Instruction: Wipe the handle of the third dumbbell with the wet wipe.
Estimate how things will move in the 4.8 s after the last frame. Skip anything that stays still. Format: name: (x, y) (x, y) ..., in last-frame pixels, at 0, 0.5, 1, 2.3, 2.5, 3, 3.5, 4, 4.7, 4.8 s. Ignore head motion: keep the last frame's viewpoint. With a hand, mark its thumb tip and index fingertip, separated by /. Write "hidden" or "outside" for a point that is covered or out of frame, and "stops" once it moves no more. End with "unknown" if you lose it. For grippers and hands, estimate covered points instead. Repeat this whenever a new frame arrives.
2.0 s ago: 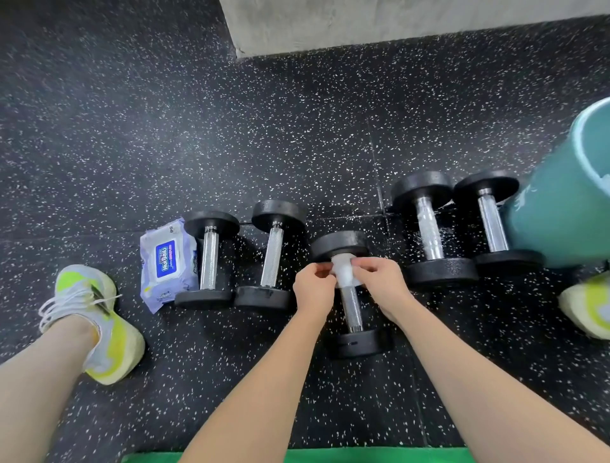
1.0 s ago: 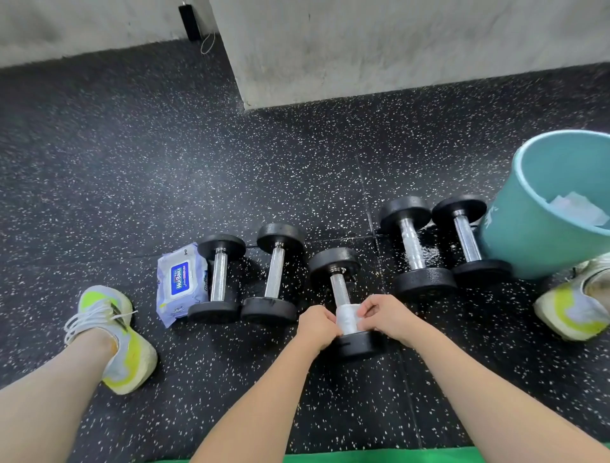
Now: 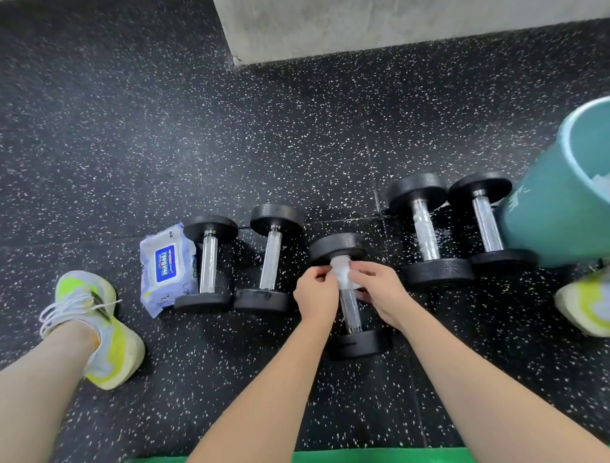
white wet wipe: (342, 272) (330, 270) (352, 277) (342, 287) (346, 305) (348, 303) (352, 287) (345, 278) (346, 305) (348, 312)
left hand: (330, 274)/(330, 270) (338, 251)/(350, 273) (344, 255)/(378, 289) (330, 285)/(333, 295) (330, 305)/(328, 311) (323, 305)/(327, 304) (335, 275)/(333, 282) (331, 277)/(334, 269) (329, 310)/(334, 305) (330, 323)/(334, 315)
right hand: (350, 278)/(346, 267) (341, 279)/(336, 272) (349, 273)/(356, 271) (352, 291)/(352, 285) (353, 310)/(356, 304) (361, 315)/(364, 299) (368, 285)/(364, 285) (360, 284)/(354, 273) (353, 313)/(358, 307) (354, 323)/(361, 317)

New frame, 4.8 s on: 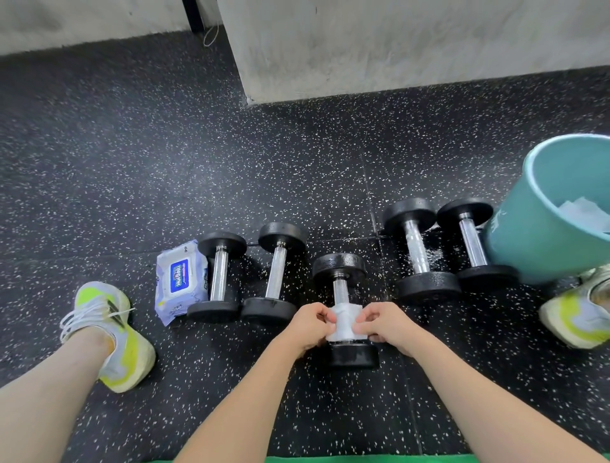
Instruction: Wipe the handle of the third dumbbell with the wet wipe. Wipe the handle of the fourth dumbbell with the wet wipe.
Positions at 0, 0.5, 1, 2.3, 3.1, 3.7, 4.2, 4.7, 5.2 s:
white wet wipe: (346, 322) (345, 317) (343, 290) (345, 302) (347, 320) (346, 315) (368, 260) (410, 282) (409, 178)
left hand: (329, 332)/(334, 324) (326, 323)/(336, 315) (326, 293)/(333, 285) (330, 305)/(334, 296) (333, 328)/(333, 321) (330, 319)/(338, 314) (360, 273)/(358, 256) (403, 273)/(398, 272) (396, 182)/(395, 177)
right hand: (352, 332)/(358, 327) (351, 326)/(352, 320) (348, 292)/(347, 288) (354, 309)/(354, 303) (352, 328)/(357, 323) (355, 329)/(352, 325) (374, 266)/(377, 255) (414, 264)/(413, 245) (423, 180)/(425, 181)

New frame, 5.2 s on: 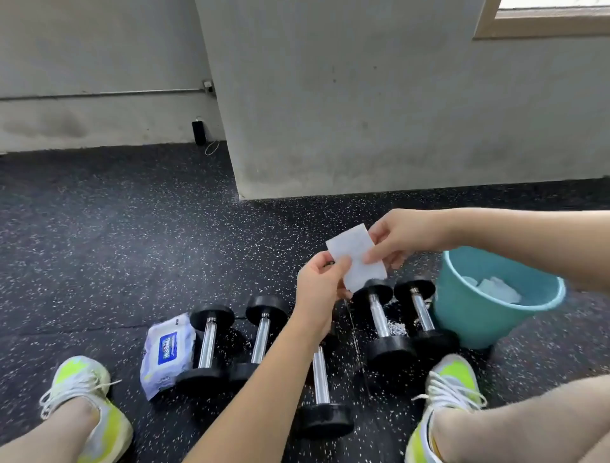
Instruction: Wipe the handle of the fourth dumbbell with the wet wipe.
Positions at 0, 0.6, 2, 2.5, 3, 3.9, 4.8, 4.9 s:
white wet wipe: (356, 258) (366, 274) (370, 294) (400, 297) (407, 306) (407, 317) (402, 304) (387, 305)
black dumbbell with chrome handle: (320, 378) (320, 378) (311, 344) (318, 333) stops
black dumbbell with chrome handle: (379, 321) (379, 321) (379, 321) (379, 321) (377, 320) (375, 350) (356, 355) (356, 355)
left hand: (349, 260)/(348, 257) (343, 277)/(356, 271) (321, 322)/(315, 330) (357, 317)/(340, 307) (380, 321)/(374, 323) (376, 334)/(370, 324) (394, 305)/(384, 286) (377, 307)/(372, 286)
right hand: (363, 259)/(366, 260) (384, 275)/(373, 269) (390, 311)/(374, 292) (422, 311)/(402, 294) (430, 323)/(411, 304) (418, 319)/(412, 316) (415, 303)/(407, 304) (399, 304)/(395, 306)

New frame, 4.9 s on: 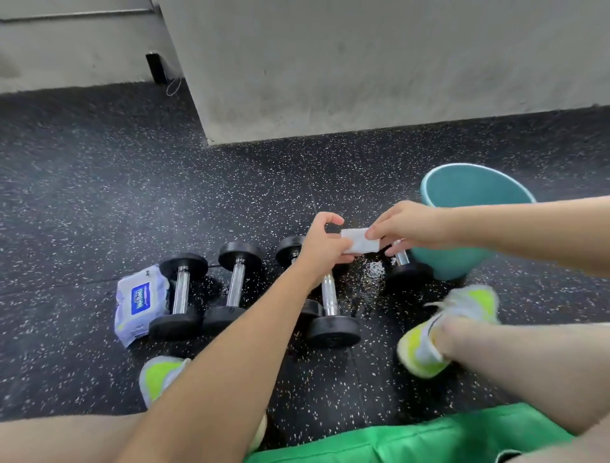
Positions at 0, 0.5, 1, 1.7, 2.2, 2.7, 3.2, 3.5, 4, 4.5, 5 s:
white wet wipe: (359, 241) (340, 272) (325, 282) (324, 274) (330, 273) (331, 284) (330, 275) (333, 288) (330, 279) (334, 281) (339, 301)
left hand: (349, 244)/(344, 223) (333, 272)/(328, 263) (300, 256)/(297, 253) (320, 277)/(321, 286) (327, 269)/(327, 278) (324, 282)/(324, 290) (324, 273)/(323, 282) (325, 285)/(320, 291) (323, 274)/(316, 282) (328, 276)/(324, 283) (331, 302)/(321, 301)
right hand: (371, 239)/(368, 241) (348, 274)/(347, 273) (335, 282)/(334, 280) (334, 272)/(331, 270) (337, 270)/(336, 267) (334, 281)/(336, 278) (334, 274)/(337, 272) (335, 287)/(339, 286) (335, 276)/(338, 275) (336, 280)/(346, 278) (339, 303)/(348, 296)

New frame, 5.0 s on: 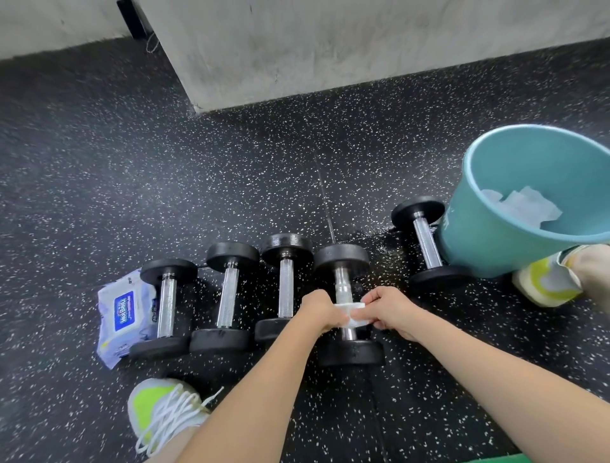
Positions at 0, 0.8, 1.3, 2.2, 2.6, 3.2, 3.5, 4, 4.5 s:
white wet wipe: (352, 314) (344, 295) (341, 278) (351, 329) (343, 298) (340, 278) (354, 277) (365, 275) (371, 299)
left hand: (341, 315)/(329, 316) (330, 294)/(330, 301) (331, 274)/(331, 283) (331, 326)/(322, 304) (324, 296)/(322, 287) (334, 278)/(337, 285) (346, 278)/(346, 283) (362, 279)/(366, 281) (365, 307)/(366, 308)
right hand: (352, 317)/(362, 306) (346, 298)/(358, 293) (343, 277)/(352, 278) (350, 336)/(358, 334) (342, 300)/(357, 305) (344, 275)/(346, 278) (356, 274)/(366, 277) (364, 269)/(375, 274) (368, 300)/(373, 300)

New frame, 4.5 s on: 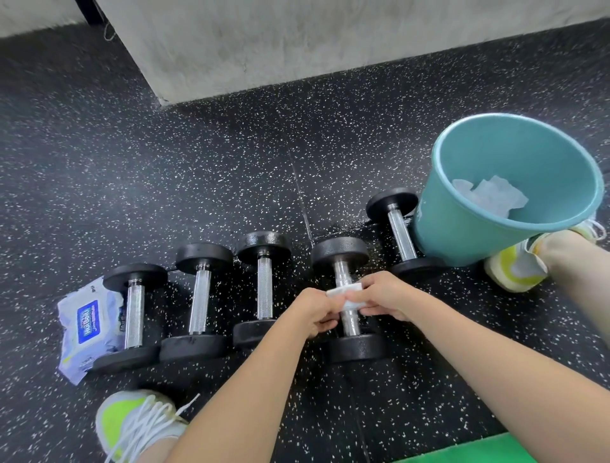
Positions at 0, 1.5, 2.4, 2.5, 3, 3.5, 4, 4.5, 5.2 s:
white wet wipe: (347, 295) (337, 272) (349, 322) (348, 314) (337, 275) (339, 282) (351, 322) (351, 323) (340, 271)
left hand: (341, 304)/(343, 304) (333, 277)/(335, 278) (342, 333)/(348, 320) (343, 318)/(347, 313) (333, 272)/(336, 288) (335, 282)/(337, 288) (343, 327)/(345, 323) (342, 329)/(348, 321) (337, 269)/(342, 280)
right hand: (344, 296)/(350, 296) (337, 268)/(338, 271) (347, 325)/(346, 324) (348, 314)/(350, 319) (339, 272)/(342, 278) (340, 279)/(343, 281) (347, 329)/(345, 322) (350, 328)/(356, 330) (339, 264)/(342, 281)

